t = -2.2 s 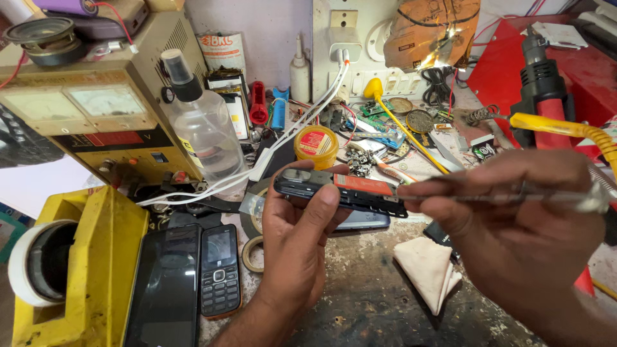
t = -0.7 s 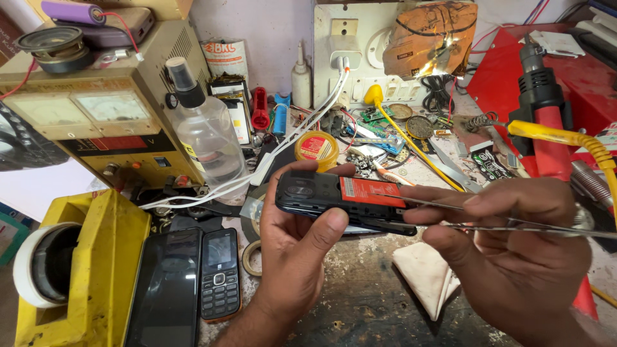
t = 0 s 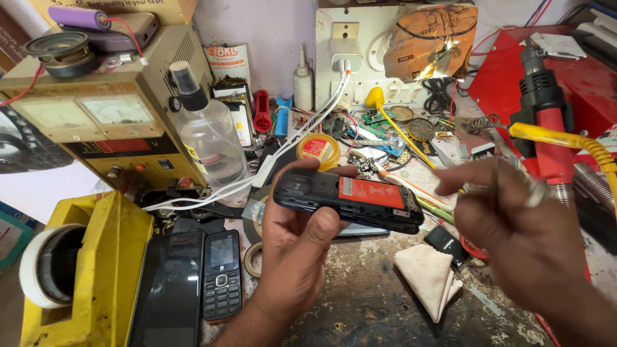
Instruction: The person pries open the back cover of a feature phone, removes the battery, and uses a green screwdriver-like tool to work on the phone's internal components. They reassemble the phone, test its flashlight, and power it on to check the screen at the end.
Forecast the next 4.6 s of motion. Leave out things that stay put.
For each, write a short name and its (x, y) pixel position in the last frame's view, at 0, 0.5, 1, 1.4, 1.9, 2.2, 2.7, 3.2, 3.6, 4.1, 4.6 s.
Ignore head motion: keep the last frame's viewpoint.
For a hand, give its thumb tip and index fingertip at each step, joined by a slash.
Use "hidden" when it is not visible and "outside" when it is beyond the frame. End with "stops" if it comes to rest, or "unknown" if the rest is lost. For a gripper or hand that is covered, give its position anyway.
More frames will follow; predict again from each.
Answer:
dark feature phone with red battery: (347, 200) (357, 204) (342, 204) (352, 212) (370, 225) (375, 235) (378, 247) (375, 253) (383, 244) (377, 230) (401, 242)
metal tweezers: (501, 188) (440, 257) (420, 209) hidden hidden hidden hidden hidden hidden hidden hidden
left hand: (326, 213)/(316, 163) (335, 206)/(329, 163) (335, 205)/(329, 165) (346, 221)/(341, 177) (371, 244)/(369, 213) (378, 253)/(376, 225) (389, 261)/(383, 235) (386, 265)/(384, 239) (386, 267)/(384, 234) (366, 256)/(368, 219) (392, 267)/(396, 220)
right hand: (468, 206)/(470, 182) (403, 251)/(393, 217) (412, 228)/(425, 207) (412, 227)/(389, 196) (417, 233)/(419, 202) (414, 248)/(414, 216) (406, 259)/(407, 231) (410, 262)/(407, 239) (414, 258)/(412, 214) (433, 250)/(424, 198) (422, 267)/(420, 225)

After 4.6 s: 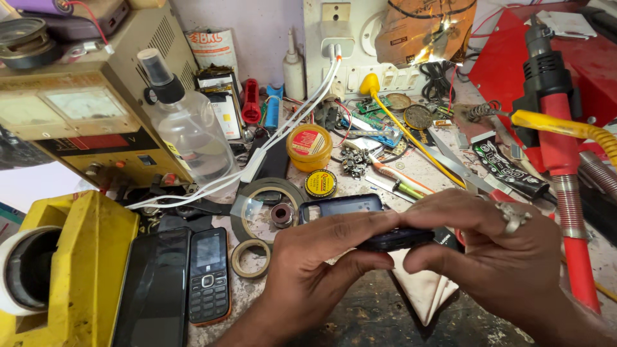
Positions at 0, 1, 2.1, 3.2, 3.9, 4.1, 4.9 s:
dark feature phone with red battery: (395, 238) (378, 225) (392, 239) (383, 224) (394, 244) (395, 243) (391, 236)
left hand: (386, 264)/(390, 216) (386, 266)/(379, 208) (382, 251)/(381, 229) (369, 266)/(361, 218) (384, 260)/(382, 237) (390, 261)/(387, 229) (381, 253)/(384, 227)
right hand: (417, 263)/(416, 221) (399, 245)/(402, 209) (395, 252)/(404, 223) (416, 250)/(423, 207) (394, 261)/(400, 231) (400, 253)/(404, 227) (414, 246)/(406, 220)

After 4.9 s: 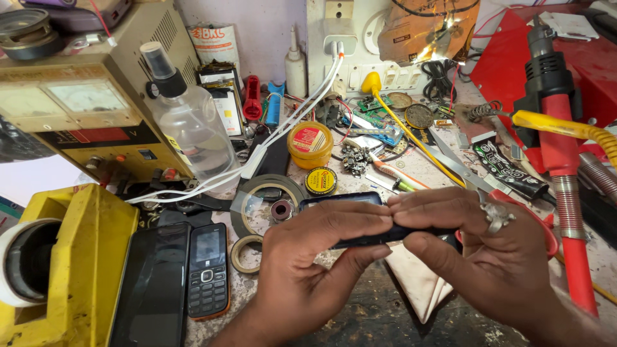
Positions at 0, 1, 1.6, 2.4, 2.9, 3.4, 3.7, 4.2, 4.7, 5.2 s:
dark feature phone with red battery: (390, 234) (404, 256) (390, 243) (381, 198) (381, 213) (382, 216) (381, 224) (364, 193) (377, 214) (309, 163)
left hand: (381, 251)/(383, 225) (390, 269)/(386, 244) (392, 260)/(386, 236) (376, 233)/(372, 191) (359, 224)/(374, 209) (359, 225)/(374, 212) (360, 218)/(374, 222) (344, 205)/(355, 189) (342, 207)/(342, 150) (324, 170)/(276, 88)
right hand: (413, 244)/(405, 219) (399, 266)/(417, 237) (393, 259)/(410, 225) (400, 233)/(421, 137) (403, 229)/(407, 142) (397, 224)/(407, 143) (400, 226)/(401, 153) (418, 189)/(372, 193) (418, 197)/(358, 211) (346, 139)/(297, 162)

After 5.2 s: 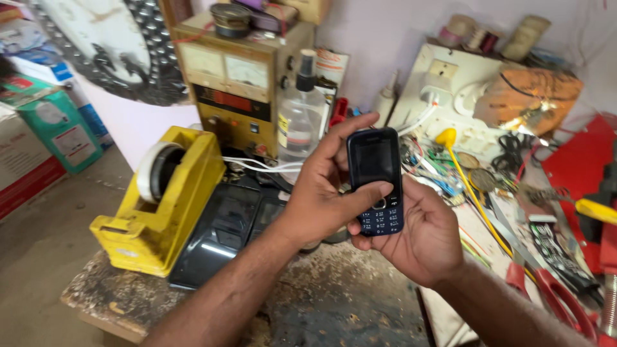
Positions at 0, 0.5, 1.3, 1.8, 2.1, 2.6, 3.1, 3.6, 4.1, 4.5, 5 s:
dark feature phone with red battery: (376, 181) (380, 202) (389, 207) (384, 205) (384, 208) (385, 202) (385, 204) (382, 209) (371, 201) (380, 183) (376, 188)
left hand: (390, 190)/(375, 112) (355, 150)/(383, 147) (364, 163)/(392, 151) (351, 157)/(379, 157) (356, 160)/(380, 161) (359, 170)/(389, 176) (364, 172)/(386, 180) (357, 159)/(371, 158) (346, 152)/(359, 145) (362, 173)/(360, 122) (356, 169)/(364, 128)
right hand: (413, 173)/(364, 178) (410, 191)/(360, 198) (415, 191)/(365, 198) (425, 198)/(367, 192) (405, 210)/(361, 202) (400, 240)/(377, 191) (392, 239)/(378, 189) (427, 202)/(364, 191) (403, 207)/(359, 192) (411, 194)/(375, 184) (392, 207)/(365, 197)

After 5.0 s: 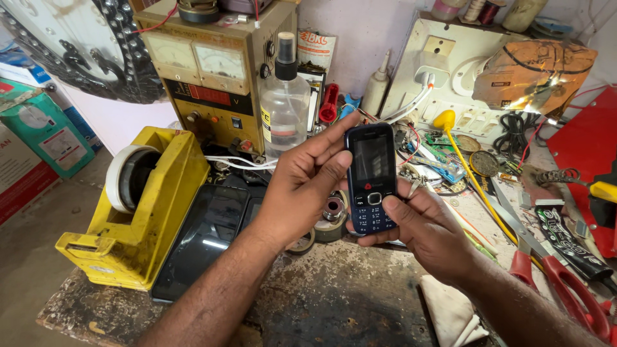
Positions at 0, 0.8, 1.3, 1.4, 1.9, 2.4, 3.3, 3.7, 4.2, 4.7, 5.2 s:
dark feature phone with red battery: (372, 179) (374, 181) (373, 184) (372, 186) (388, 193) (383, 186) (373, 185) (371, 198) (390, 180) (419, 230) (400, 252)
left hand: (349, 160)/(356, 116) (352, 158)/(360, 115) (350, 156)/(359, 118) (350, 158)/(358, 122) (363, 173)/(366, 138) (357, 165)/(363, 128) (349, 159)/(354, 125) (363, 174)/(368, 153) (365, 172)/(374, 145) (401, 233)/(406, 202) (394, 271)/(394, 223)
right hand: (390, 198)/(361, 188) (395, 200)/(362, 186) (393, 205)/(360, 185) (395, 204)/(362, 183) (382, 208)/(375, 194) (369, 249)/(367, 196) (382, 211)/(367, 179) (392, 198)/(374, 183) (402, 230)/(417, 170) (469, 244)/(450, 221) (486, 270)/(481, 244)

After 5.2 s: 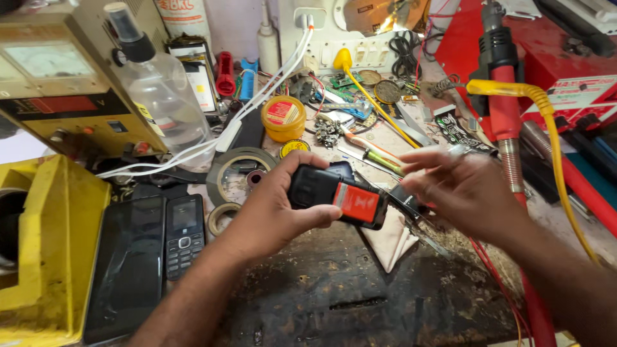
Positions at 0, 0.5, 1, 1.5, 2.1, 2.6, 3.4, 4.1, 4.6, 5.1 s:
dark feature phone with red battery: (337, 197) (314, 209) (327, 188) (334, 189) (336, 195) (351, 206) (331, 226) (338, 260) (352, 254) (359, 258)
white cleaning cloth: (390, 241) (392, 231) (415, 252) stops
green screwdriver: (384, 163) (384, 163) (384, 163) (384, 163) (384, 163) (384, 163) (384, 163) (361, 144) (349, 159) (399, 123)
blue phone back cover: (340, 171) (340, 171) (340, 171) (340, 171) (340, 171) (340, 171) (340, 171) (340, 171) (311, 177) (362, 131)
left hand: (336, 216)/(325, 173) (308, 227)/(306, 181) (319, 190)/(310, 143) (328, 197)/(317, 147) (332, 179)/(325, 171) (324, 182)/(339, 169) (320, 211)/(327, 184) (348, 243)/(348, 219) (369, 311)/(357, 228) (359, 296)/(363, 236)
right hand: (413, 184)/(405, 164) (392, 242)/(399, 229) (375, 224)/(348, 195) (381, 208)/(356, 198) (377, 212)/(348, 200) (384, 214)/(357, 205) (394, 171)/(394, 164) (358, 167)/(362, 156) (347, 178)/(355, 166) (396, 135)/(401, 132)

